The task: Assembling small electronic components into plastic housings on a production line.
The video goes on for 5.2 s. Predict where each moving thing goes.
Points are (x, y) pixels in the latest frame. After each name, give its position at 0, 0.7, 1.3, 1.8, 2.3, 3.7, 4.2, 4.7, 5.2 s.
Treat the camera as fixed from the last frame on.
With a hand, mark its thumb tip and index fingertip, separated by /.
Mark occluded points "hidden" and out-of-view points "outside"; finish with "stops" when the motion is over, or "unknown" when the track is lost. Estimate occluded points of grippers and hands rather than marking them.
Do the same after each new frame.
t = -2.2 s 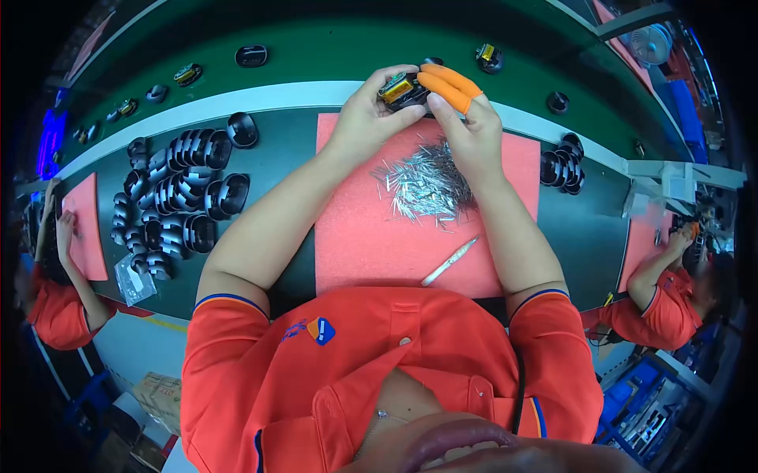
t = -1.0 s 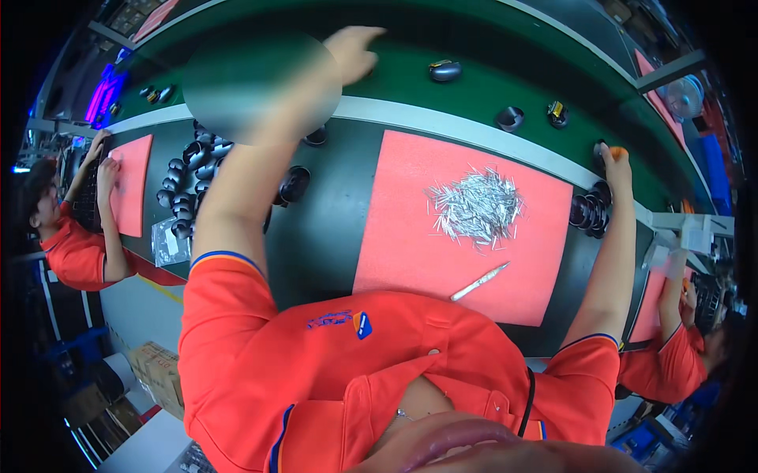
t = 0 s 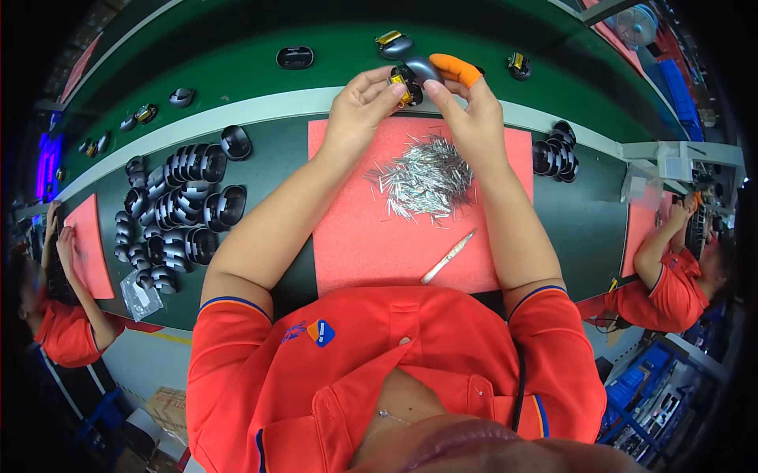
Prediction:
dark oval plastic lid: (422, 71) (414, 81) (374, 64) (412, 89) (413, 102) (403, 97) (406, 71) (360, 35) (387, 41)
black module with yellow battery: (405, 88) (404, 92) (373, 76) (403, 90) (411, 96) (397, 88) (399, 70) (359, 27) (384, 29)
dark oval plastic lid: (437, 72) (437, 72) (437, 72) (437, 72) (437, 72) (437, 72) (437, 72) (557, 103) (555, 98)
dark oval plastic lid: (295, 57) (295, 57) (295, 57) (295, 57) (295, 57) (295, 57) (295, 57) (295, 57) (478, 64)
left hand: (398, 85)/(387, 65) (396, 84)/(396, 73) (351, 58)/(371, 60) (408, 91)/(406, 71) (423, 115)/(416, 80) (416, 104)/(406, 76) (398, 80)/(374, 57) (365, 34)/(342, 12) (460, 66)/(444, 35)
right hand: (427, 87)/(439, 62) (420, 93)/(427, 80) (434, 121)/(441, 117) (453, 79)/(450, 65) (431, 99)/(431, 85) (420, 102)/(413, 77) (559, 62)/(563, 59) (551, 87)/(556, 96) (543, 84)/(549, 85)

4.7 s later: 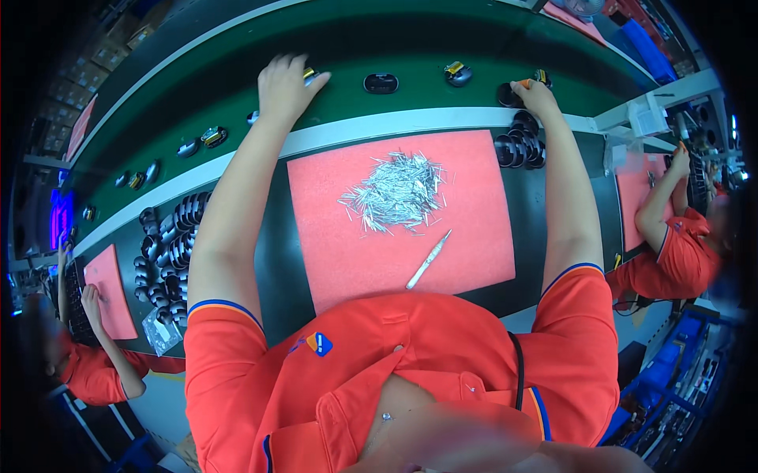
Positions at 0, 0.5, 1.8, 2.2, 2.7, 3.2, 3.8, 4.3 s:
dark oval plastic lid: (311, 79) (329, 80) stops
black module with yellow battery: (307, 73) (324, 72) stops
dark oval plastic lid: (509, 95) (504, 90) hidden hidden hidden hidden (462, 143) (462, 143)
dark oval plastic lid: (380, 84) (407, 80) hidden hidden hidden (431, 145) stops
dark oval plastic lid: (253, 117) (253, 117) (253, 117) (253, 117) (253, 117) (343, 95) (365, 119) (372, 110)
black module with yellow battery: (213, 136) (213, 136) (213, 136) (213, 136) (213, 136) (287, 109) (323, 119) (335, 120)
left hand: (326, 74)/(304, 58) (416, 84)/(396, 60) (386, 321)/outside (334, 312)/(381, 175) (372, 366)/(430, 351) (287, 106)/(286, 90) (313, 107)/(335, 92) (334, 118)/(342, 100)
right hand: (511, 83)/(520, 90) (500, 81)/(508, 81) (362, 112)/(361, 99) (346, 128)/(344, 115) (352, 107)/(352, 99) (341, 99)/(352, 80) (367, 122)/(370, 92) (387, 111)/(387, 92)

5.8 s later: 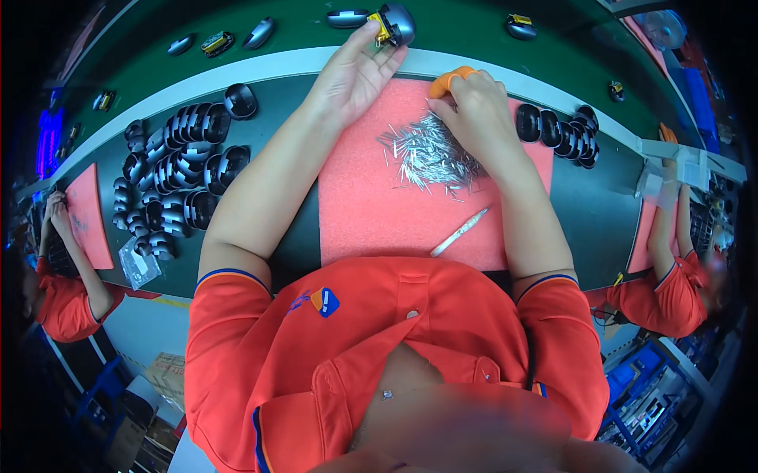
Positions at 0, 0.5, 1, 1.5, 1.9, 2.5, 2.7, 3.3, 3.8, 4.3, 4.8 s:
dark oval plastic lid: (399, 24) (399, 40) (452, 58) (456, 56) (446, 53) (421, 63) (390, 64) (430, 44) (540, 30) stops
black module with yellow battery: (381, 28) (384, 35) (429, 51) (439, 46) (431, 44) (407, 53) (382, 56) (424, 29) (547, 28) stops
dark oval plastic lid: (347, 18) (347, 18) (347, 18) (347, 18) (347, 18) (347, 18) (347, 18) (347, 18) (347, 18) (466, 23) (440, 33)
black module with yellow battery: (217, 44) (217, 44) (217, 44) (217, 44) (217, 44) (217, 44) (217, 44) (217, 44) (314, 9) (378, 29) (404, 44)
left hand: (374, 23)/(385, 20) (368, 24)/(395, 25) (438, 82)/(429, 36) unknown
right hand: (440, 95)/(449, 86) (437, 93)/(446, 86) (478, 55)/(473, 39) (446, 72)/(448, 57) (448, 68)/(450, 53) (445, 73)/(441, 50) (438, 75)/(434, 50) (461, 34)/(464, 13) (524, 29)/(535, 21) (461, 18)/(484, 17) (478, 24)/(463, 16)

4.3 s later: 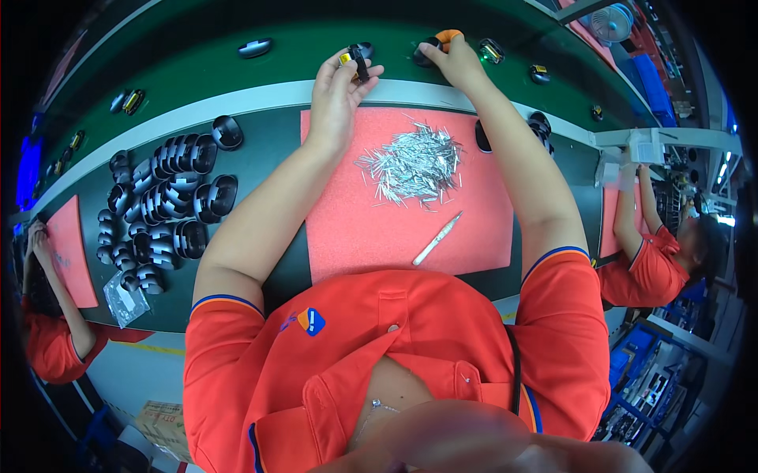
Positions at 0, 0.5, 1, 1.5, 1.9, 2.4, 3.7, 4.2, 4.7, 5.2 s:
dark oval plastic lid: (426, 52) (410, 64) (395, 60) (398, 65) (406, 74) (405, 69) (415, 86) (412, 87) (404, 88) (401, 83)
black module with yellow battery: (355, 63) (377, 75) (382, 74) (383, 75) (391, 76) (390, 71) (398, 82) (396, 83) (390, 83) (385, 79)
left hand: (349, 61)/(353, 51) (374, 71)/(375, 62) (382, 73)/(380, 61) (383, 75)/(382, 63) (379, 73)/(382, 63) (375, 67)/(386, 65) (415, 106)/(405, 70) (414, 105)/(405, 71) (411, 101)/(402, 69) (409, 94)/(384, 64)
right hand: (419, 47)/(439, 44) (436, 52)/(422, 45) (408, 80)/(421, 48) (404, 83)/(418, 61) (436, 71)/(439, 60) (443, 94)/(450, 83) (425, 87)/(424, 77) (418, 91)/(417, 77) (415, 95)/(412, 75) (445, 72)/(447, 52)

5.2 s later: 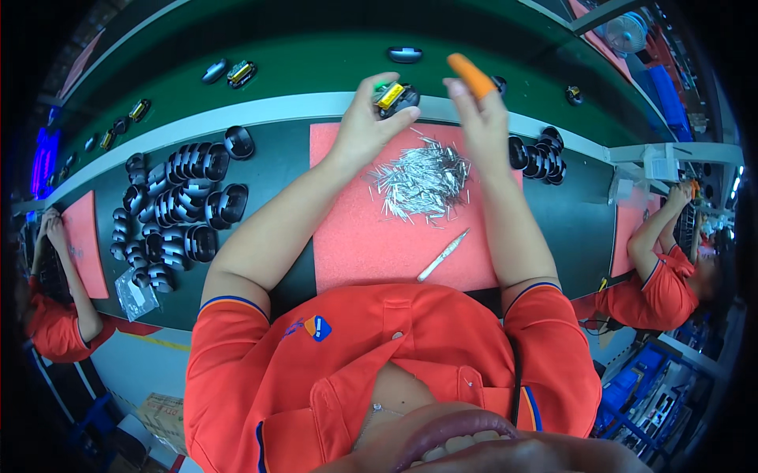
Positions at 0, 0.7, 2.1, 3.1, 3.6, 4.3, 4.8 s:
dark oval plastic lid: (404, 102) hidden (409, 44) (506, 73) stops
dark oval plastic lid: (499, 85) (488, 82) (458, 76) (544, 209) (538, 198) (544, 202) (544, 202)
black module with yellow battery: (391, 96) hidden (402, 35) (510, 66) stops
dark oval plastic lid: (405, 54) (405, 54) (405, 54) (493, 97) (494, 94) (500, 124) (515, 123)
black module with yellow battery: (242, 73) (242, 73) (242, 73) (242, 73) (242, 73) (242, 73) (387, 60)
left hand: (417, 109)/(393, 79) (377, 35)/(379, 14) (370, 59)/(380, 37) (442, 84)/(477, 72) (453, 86)/(479, 82) (463, 97)/(476, 89) (372, 60)/(370, 45)
right hand: (453, 87)/(456, 67) (472, 88)/(490, 62) (442, 84)/(453, 56) (529, 217)/(549, 192) (536, 211)/(549, 195) (517, 124)/(522, 111) (513, 114)/(512, 102)

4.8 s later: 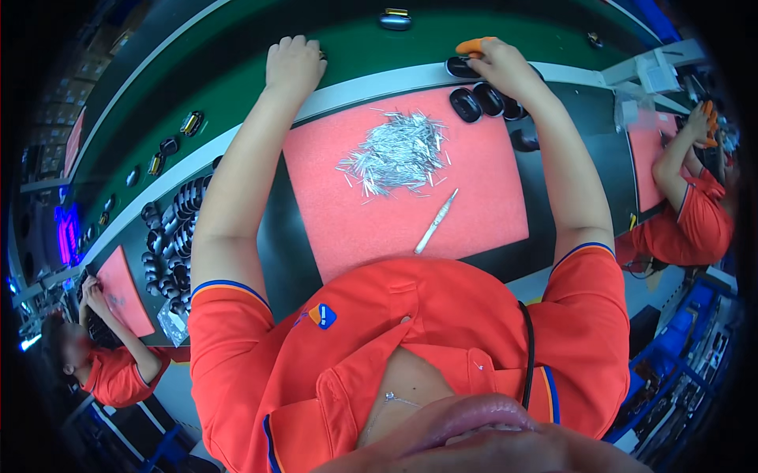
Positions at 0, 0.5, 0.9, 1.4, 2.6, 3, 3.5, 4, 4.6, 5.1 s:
dark oval plastic lid: (463, 67) (559, 145) (556, 139) hidden (548, 137) stops
black module with yellow battery: (320, 54) (321, 70) (312, 80) (320, 73) (360, 70) (355, 72) (343, 62) (348, 62) (360, 77) (358, 78)
dark oval plastic lid: (235, 88) (235, 88) (235, 88) (235, 88) (368, 54) (365, 63) (351, 57) (356, 66) (370, 83) (369, 84)
left hand: (320, 57)/(313, 44) (329, 61)/(331, 53) (303, 70)/(308, 59) (285, 80)/(290, 61) (336, 74)/(334, 62) (334, 75)/(337, 62) (313, 69)/(322, 59) (316, 67)/(330, 58) (369, 91)/(354, 63) (366, 90)/(357, 65)
right hand: (475, 59)/(471, 48) (570, 146)/(575, 135) (568, 144)/(576, 131) (348, 28)/(373, 32) (361, 68)/(370, 43) (358, 75)/(369, 56) (375, 90)/(380, 75) (385, 79)/(385, 69) (368, 76)/(368, 66) (368, 76)/(362, 61)

